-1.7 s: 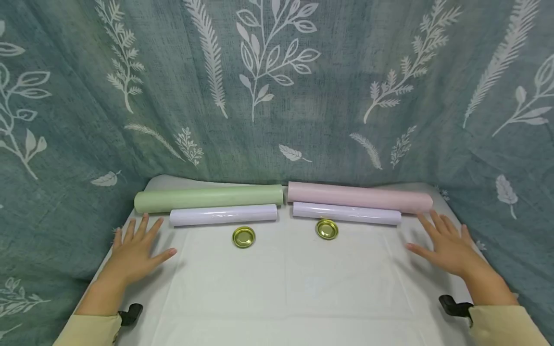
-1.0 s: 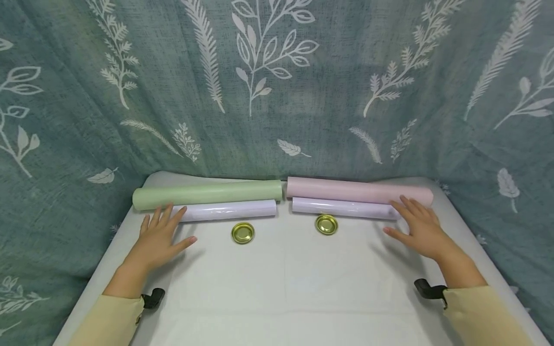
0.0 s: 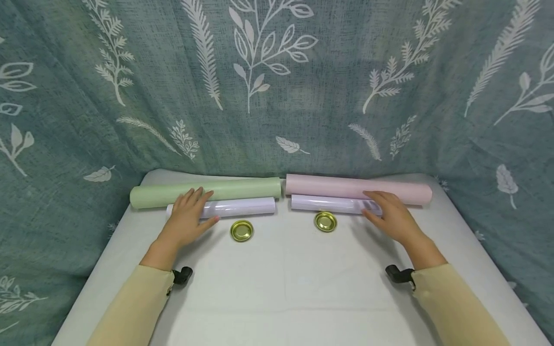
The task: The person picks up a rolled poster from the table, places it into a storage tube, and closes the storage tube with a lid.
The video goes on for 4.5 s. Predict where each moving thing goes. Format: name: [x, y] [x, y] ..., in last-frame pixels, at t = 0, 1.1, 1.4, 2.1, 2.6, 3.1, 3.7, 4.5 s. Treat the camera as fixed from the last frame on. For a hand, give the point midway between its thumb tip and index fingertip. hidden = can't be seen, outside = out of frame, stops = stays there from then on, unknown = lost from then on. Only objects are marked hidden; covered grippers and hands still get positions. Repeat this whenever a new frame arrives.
green storage tube: [206, 189] [206, 189] [206, 189] [206, 192] [208, 192] [206, 192] [194, 193] [191, 211]
lavender rolled poster: [345, 206] [345, 206] [345, 206] [344, 207] [346, 209] [352, 205] [358, 200] [351, 201]
left hand: [224, 203] [231, 186] [230, 184] [234, 186] [236, 187] [236, 186] [226, 185] [222, 205]
right hand: [366, 200] [349, 201] [347, 201] [347, 204] [347, 206] [352, 203] [357, 197] [351, 200]

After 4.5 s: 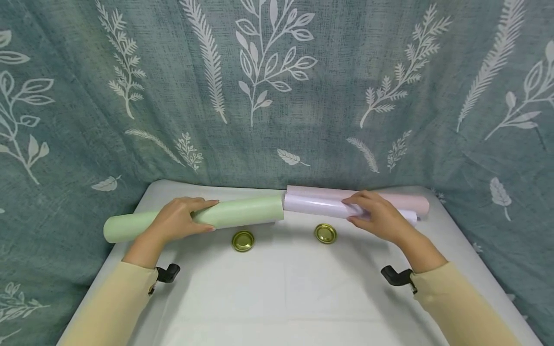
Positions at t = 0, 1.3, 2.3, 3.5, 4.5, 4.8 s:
green storage tube: [195, 218] [207, 236] [213, 241] stops
lavender rolled poster: [350, 210] [325, 227] [314, 228] [312, 224] stops
left hand: [224, 214] [235, 231] [243, 233] stops
right hand: [350, 210] [331, 226] [322, 228] [319, 226] [360, 210] [361, 216]

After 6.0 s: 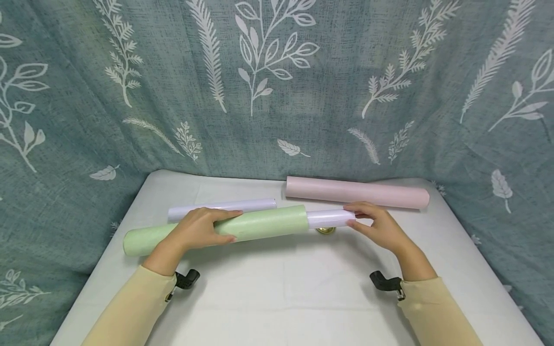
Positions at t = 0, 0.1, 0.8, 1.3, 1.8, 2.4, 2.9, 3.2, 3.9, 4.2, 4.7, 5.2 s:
right hand: [350, 214] [348, 215] [340, 216] [335, 216] [328, 217] [318, 220] [314, 221] [317, 220] [334, 212] [332, 214] [328, 218] [324, 221]

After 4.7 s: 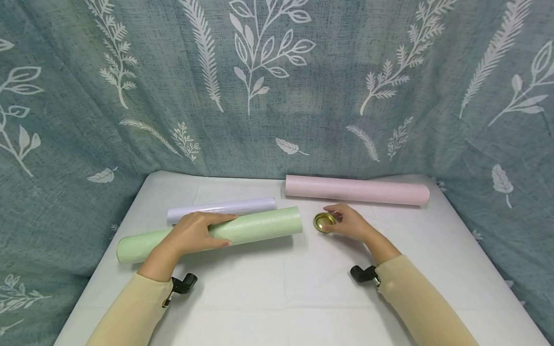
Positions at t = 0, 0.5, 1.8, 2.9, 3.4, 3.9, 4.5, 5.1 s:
green storage tube: [209, 235] [210, 235] hidden [217, 235] [217, 235] stops
gold metal lid: [325, 223] [325, 222] [331, 214] [312, 223] [311, 222] stops
right hand: [328, 217] [324, 219] [333, 212] [316, 220] [314, 218] stops

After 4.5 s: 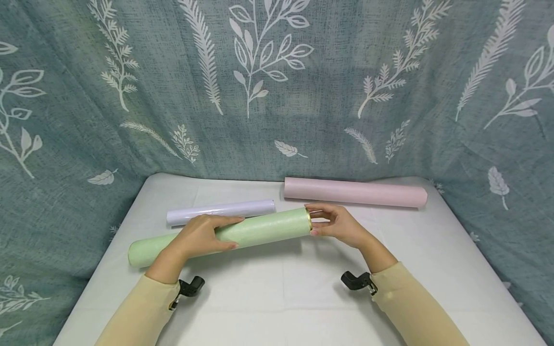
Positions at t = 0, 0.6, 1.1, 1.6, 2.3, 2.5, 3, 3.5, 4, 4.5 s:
green storage tube: [219, 237] [220, 236] [220, 236] [221, 237] [220, 237] [220, 238] [216, 231] [209, 219] [201, 208] [196, 199]
gold metal lid: [309, 220] [309, 219] [308, 216] [309, 219] [309, 221] [309, 221] [307, 218] [301, 205] [288, 192] hidden
left hand: [248, 230] [249, 229] [250, 229] [252, 229] [252, 230] [252, 231] [249, 226] [243, 214] [238, 201] [235, 193]
right hand: [313, 219] [312, 217] [311, 214] [311, 215] [310, 218] [311, 219] [309, 216] [317, 205] [339, 192] [353, 184]

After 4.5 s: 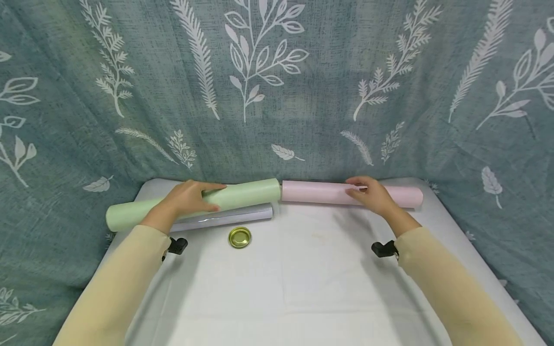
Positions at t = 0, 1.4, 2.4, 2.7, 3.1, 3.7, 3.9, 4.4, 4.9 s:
pink storage tube: [351, 194] [352, 194] [353, 196] [354, 200] [358, 203] [364, 208] [364, 209] [364, 213] [364, 216]
left hand: [232, 197] [231, 197] [226, 199] [225, 201] [226, 212] [219, 220] [219, 221] stops
right hand: [349, 186] [348, 188] [345, 194] [346, 197] [347, 199] [352, 204] [352, 206] [352, 211] [352, 213]

